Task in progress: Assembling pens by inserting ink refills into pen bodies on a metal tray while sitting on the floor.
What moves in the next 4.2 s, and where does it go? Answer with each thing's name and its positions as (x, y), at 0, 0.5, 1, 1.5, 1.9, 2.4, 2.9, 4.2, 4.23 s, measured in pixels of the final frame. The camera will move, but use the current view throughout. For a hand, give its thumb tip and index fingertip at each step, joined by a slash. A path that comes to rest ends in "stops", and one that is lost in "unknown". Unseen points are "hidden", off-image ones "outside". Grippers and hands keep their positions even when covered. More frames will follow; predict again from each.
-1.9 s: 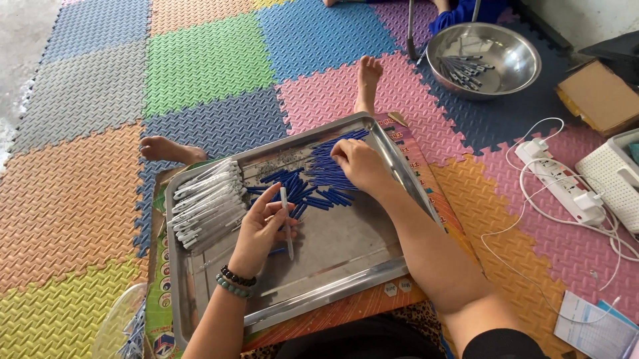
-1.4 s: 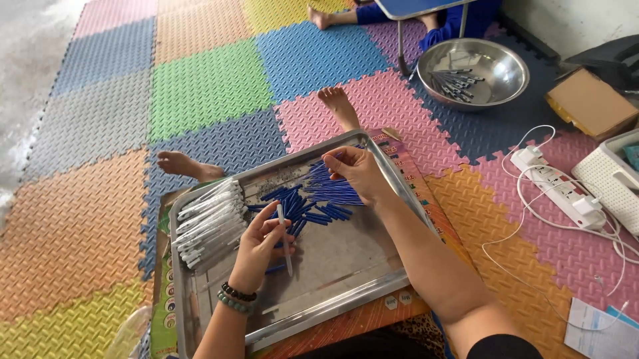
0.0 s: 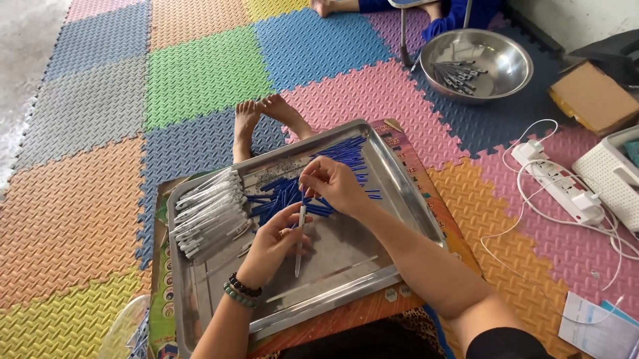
clear pen body with white clip: (300, 240) (285, 226) (288, 228) (291, 230) (294, 236) (301, 235) stops
short blue pen tube: hidden hidden hidden (316, 188) (302, 197) (304, 191) (304, 191) hidden hidden
left hand: (298, 229)/(300, 202) (276, 214)/(272, 187) (281, 213)/(279, 188) (285, 216)/(285, 195) (293, 220)/(295, 198) (299, 222)/(304, 205) (296, 219)/(301, 204) stops
right hand: (302, 179)/(305, 174) (343, 198)/(342, 191) (331, 198)/(329, 194) (320, 191)/(321, 188) (303, 197)/(305, 196) (304, 178)/(304, 175) (306, 178)/(305, 178) (300, 196)/(305, 199) (300, 196)/(304, 199)

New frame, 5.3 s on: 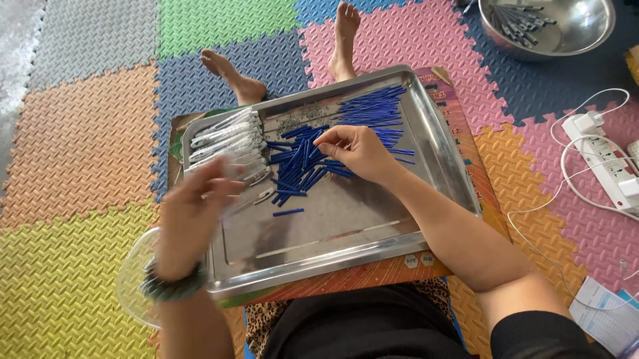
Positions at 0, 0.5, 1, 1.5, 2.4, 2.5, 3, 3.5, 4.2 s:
clear pen body with white clip: (248, 205) (248, 205) (239, 210) (305, 169) (306, 178) stops
thin blue ink refill: hidden hidden hidden (314, 130) (313, 144) hidden hidden hidden hidden
left hand: (225, 181)/(224, 158) (132, 254)/(117, 238) (243, 216)/(245, 202) (306, 180)/(309, 161) (309, 187)/(311, 167) (307, 186)/(309, 166) (301, 182)/(301, 166) (306, 184)/(306, 168) (300, 182)/(300, 164)
right hand: (321, 148)/(319, 143) (333, 129)/(328, 126) (325, 132)/(328, 129) (321, 118)/(321, 118) (318, 136)/(316, 136) (339, 122)/(336, 118) (348, 115)/(348, 114) (342, 121)/(339, 121) (354, 139)/(353, 137)

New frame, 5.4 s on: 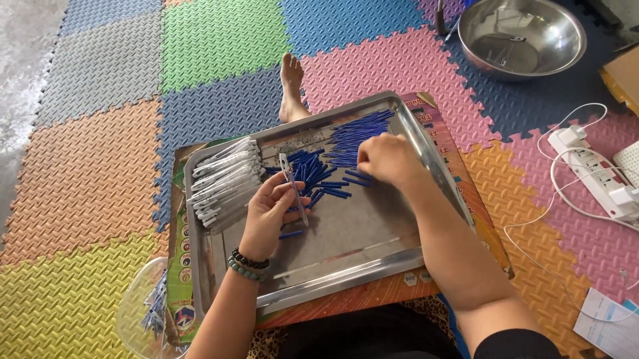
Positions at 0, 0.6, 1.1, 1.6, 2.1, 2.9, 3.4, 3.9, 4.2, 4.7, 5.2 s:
clear pen body with white clip: (295, 189) (306, 199) (308, 202) (308, 201) (305, 200) (285, 189) (115, 266) hidden hidden hidden hidden
left hand: (289, 191)/(288, 172) (306, 202)/(306, 183) (307, 205)/(310, 186) (305, 204)/(310, 185) (305, 203)/(307, 186) (282, 191)/(285, 175) (117, 281)/(111, 270) (159, 229)/(157, 219) (204, 212)/(205, 202) stops
right hand: (364, 165)/(365, 167) (334, 152)/(327, 151) (330, 160)/(330, 151) (329, 153)/(325, 151) (323, 161)/(320, 164) (346, 139)/(345, 138) (344, 149)/(347, 149) (348, 147)/(343, 139) (345, 148)/(339, 141) stops

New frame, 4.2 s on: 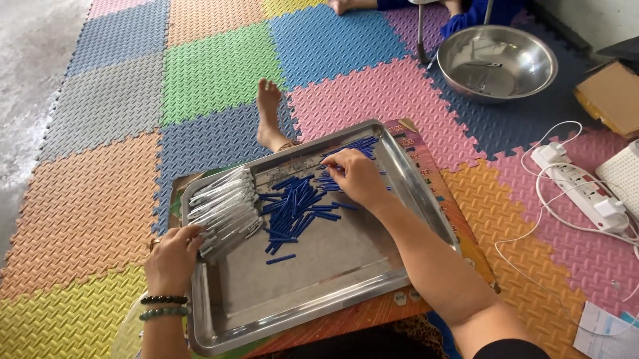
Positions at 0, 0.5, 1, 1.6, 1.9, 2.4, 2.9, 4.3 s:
clear pen body with white clip: hidden (231, 228) (229, 228) (304, 232) (303, 238) (301, 241) (308, 240) (309, 241)
thin blue ink refill: hidden hidden hidden hidden hidden hidden (360, 172) (315, 189)
left hand: (199, 239)/(200, 229) (201, 240)/(200, 235) (203, 239)/(202, 231) (299, 210)/(298, 197) (298, 212)/(298, 199) (305, 219)/(309, 206) (302, 215)/(306, 199) (309, 221)/(314, 201)
right hand: (332, 170)/(325, 164) (329, 167)/(323, 161) (328, 168)/(323, 162) (307, 186)/(304, 184) (304, 194)/(301, 192) (310, 205)/(308, 202) (371, 178)/(367, 168) (317, 164)/(315, 164)

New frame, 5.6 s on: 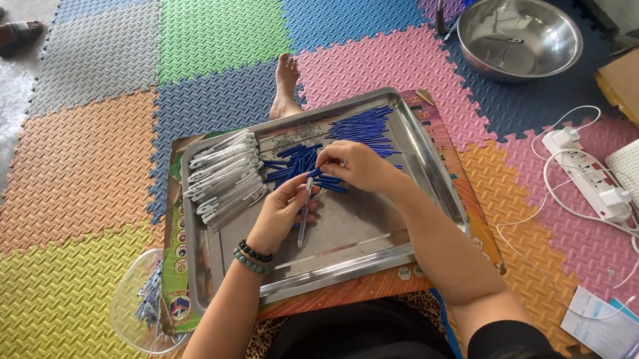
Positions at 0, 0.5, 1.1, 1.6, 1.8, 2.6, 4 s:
clear pen body with white clip: (305, 211) (304, 210) (310, 215) (307, 214) (307, 214) (151, 214) hidden
clear plastic container: (144, 301) (144, 301) (144, 301) (144, 301) (144, 301) hidden outside
left hand: (305, 191)/(309, 174) (304, 191)/(309, 173) (312, 195)/(317, 179) (307, 192)/(312, 179) (307, 192)/(311, 179) (155, 208)/(140, 183) outside
right hand: (323, 168)/(319, 168) (328, 164)/(320, 162) (322, 161)/(320, 160) (314, 173)/(314, 172) (312, 176)/(312, 174) (333, 139)/(330, 134) (206, 179)/(209, 144)

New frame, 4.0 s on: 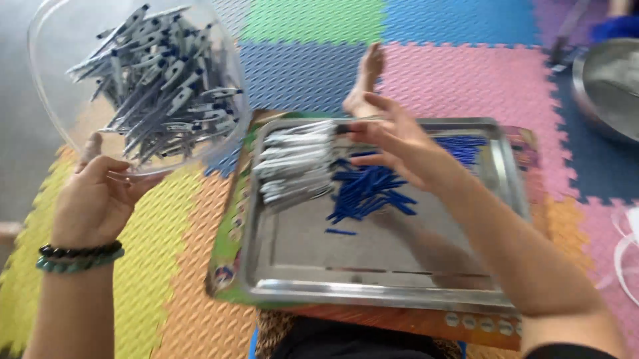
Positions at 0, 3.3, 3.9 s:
clear plastic container: (138, 85) (252, 199) (275, 200)
left hand: (122, 171)/(102, 131) (186, 186)/(154, 172) (377, 159)/(379, 147)
right hand: (375, 133)/(368, 95) (486, 145)/(487, 143) (477, 135)/(483, 132)

